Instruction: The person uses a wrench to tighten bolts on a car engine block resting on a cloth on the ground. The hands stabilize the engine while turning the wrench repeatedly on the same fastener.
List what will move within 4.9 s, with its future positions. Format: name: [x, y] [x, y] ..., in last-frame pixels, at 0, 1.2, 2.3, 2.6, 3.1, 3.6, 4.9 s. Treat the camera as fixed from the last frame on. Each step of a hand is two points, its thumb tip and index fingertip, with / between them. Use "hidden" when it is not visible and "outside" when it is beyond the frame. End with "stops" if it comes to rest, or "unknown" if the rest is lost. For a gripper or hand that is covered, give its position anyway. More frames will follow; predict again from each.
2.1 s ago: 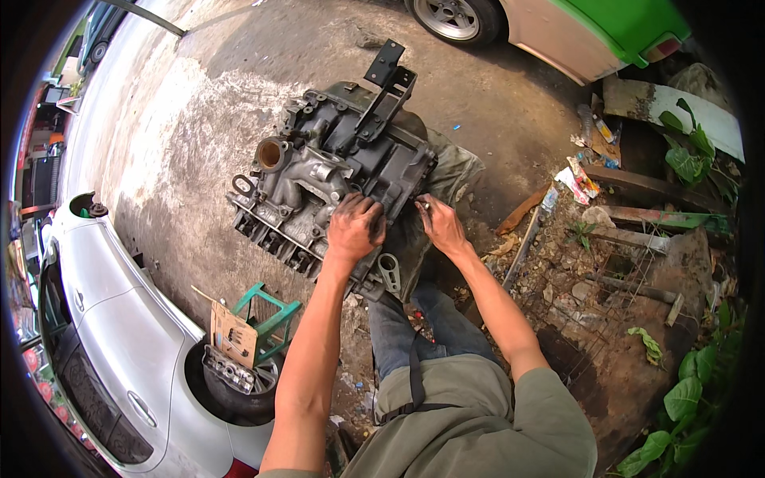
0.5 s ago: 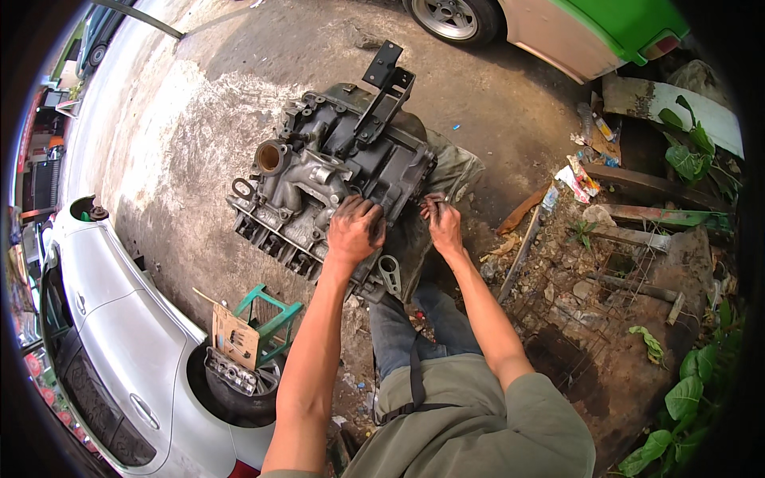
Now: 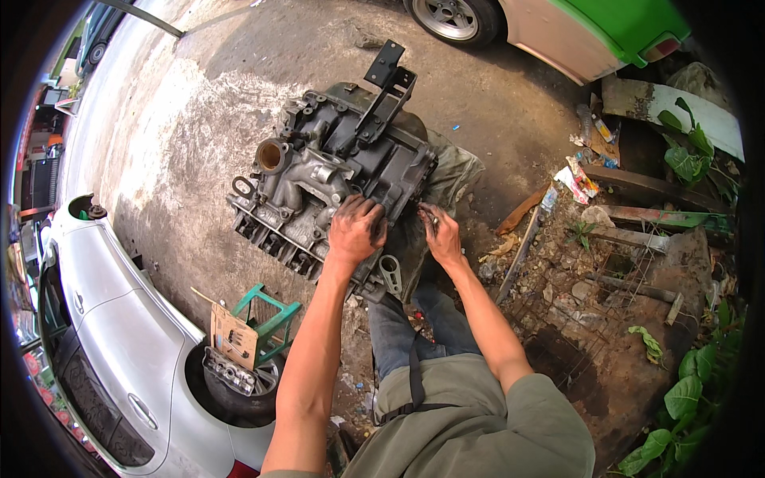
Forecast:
small silver wrench: [428, 214] [431, 208] [427, 219] [416, 227] [430, 196] [449, 201] [417, 214]
right hand: [423, 215]/[422, 204] [438, 200]/[432, 202] [422, 218]/[421, 206] [414, 227]/[413, 212] [425, 194]/[421, 197] [450, 196]/[438, 201] [416, 210]/[417, 201]

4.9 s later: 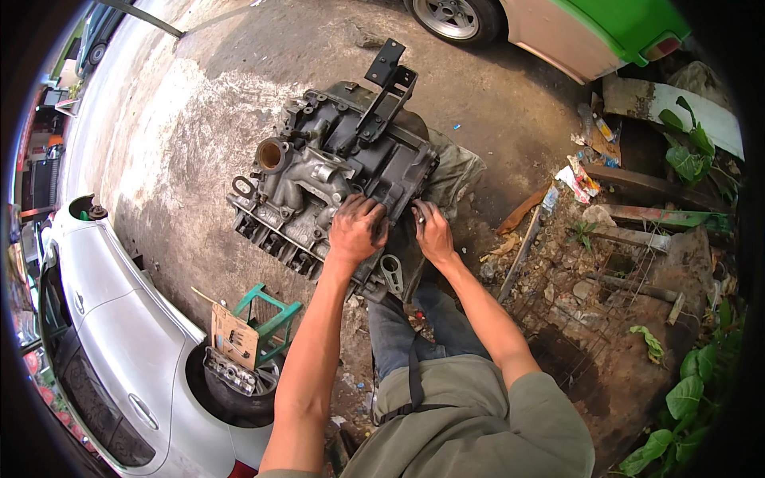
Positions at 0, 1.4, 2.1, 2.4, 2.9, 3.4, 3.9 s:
small silver wrench: [418, 214] [427, 224] [409, 224] [422, 209] [429, 200] [443, 221] [422, 231]
right hand: [418, 209]/[418, 201] [422, 218]/[422, 205] [408, 223]/[411, 207] [419, 204]/[418, 201] [439, 190]/[428, 196] [439, 212]/[432, 205] [419, 222]/[417, 215]

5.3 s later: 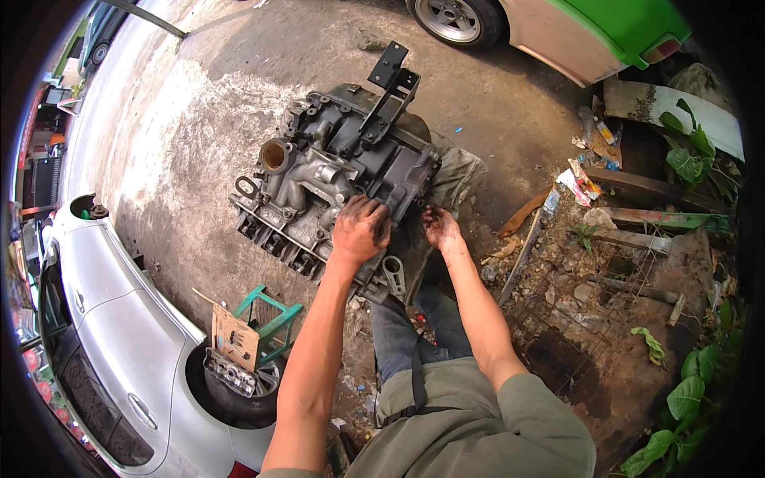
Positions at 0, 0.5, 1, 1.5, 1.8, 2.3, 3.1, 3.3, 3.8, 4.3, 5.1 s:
small silver wrench: [428, 213] [447, 212] [434, 215] [434, 212] [435, 212] [416, 204] [454, 212] [451, 209] [429, 226] [425, 224] [414, 226]
right hand: [437, 207]/[429, 206] [443, 209]/[436, 206] [427, 213]/[425, 207] [427, 212]/[426, 206] [428, 212]/[426, 205] [417, 205]/[418, 198] [453, 206]/[443, 209] [444, 205]/[438, 204] [423, 221]/[426, 208] [422, 219]/[424, 206] [412, 218]/[416, 210]

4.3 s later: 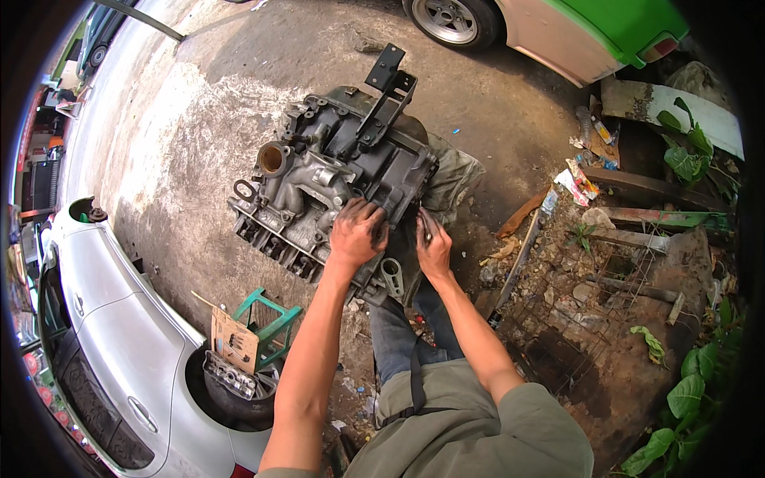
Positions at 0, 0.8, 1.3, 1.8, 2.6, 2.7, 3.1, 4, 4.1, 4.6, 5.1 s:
small silver wrench: [423, 226] [413, 228] [429, 203] [452, 208] [436, 198] [434, 197] [425, 190] [440, 187] [433, 207] [435, 194] [432, 205]
right hand: [420, 221]/[422, 208] [410, 220]/[414, 212] [432, 192]/[427, 199] [449, 203]/[441, 204] [433, 194]/[429, 197] [431, 192]/[428, 196] [422, 186]/[425, 190] [433, 188]/[429, 193] [437, 199]/[431, 201] [433, 191]/[429, 196] [427, 206]/[425, 201]

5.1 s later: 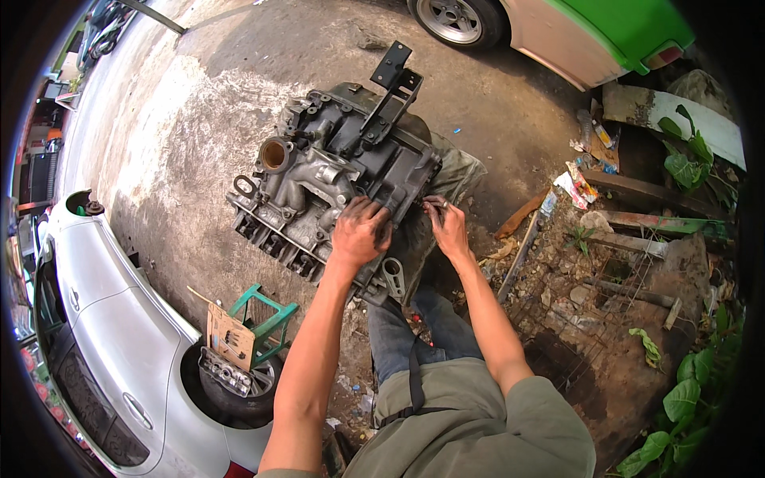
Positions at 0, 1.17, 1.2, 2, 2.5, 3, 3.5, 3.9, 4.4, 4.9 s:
small silver wrench: [434, 204] [435, 204] [434, 204] [435, 213] [428, 220] [431, 199] [455, 212] [437, 224] [432, 218] [424, 226]
right hand: [428, 206]/[427, 201] [440, 191]/[431, 199] [441, 190]/[432, 198] [428, 211]/[425, 202] [422, 217]/[424, 206] [425, 197]/[424, 200] [455, 205]/[443, 206] [430, 218]/[428, 208] [425, 214]/[425, 206] [420, 223]/[420, 209]

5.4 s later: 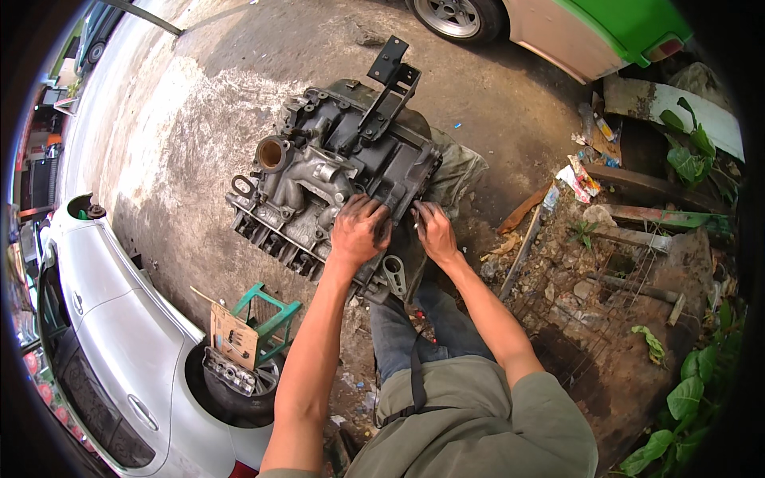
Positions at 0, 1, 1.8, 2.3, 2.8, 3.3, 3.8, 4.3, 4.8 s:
small silver wrench: [416, 216] [443, 215] [432, 219] [418, 221] [439, 195] [454, 206] [438, 214] [423, 225] [410, 216]
right hand: [415, 214]/[417, 202] [433, 210]/[431, 203] [426, 212]/[427, 202] [416, 217]/[419, 202] [432, 189]/[424, 193] [445, 202]/[437, 202] [430, 210]/[429, 201] [418, 219]/[423, 206] [411, 228]/[412, 204]

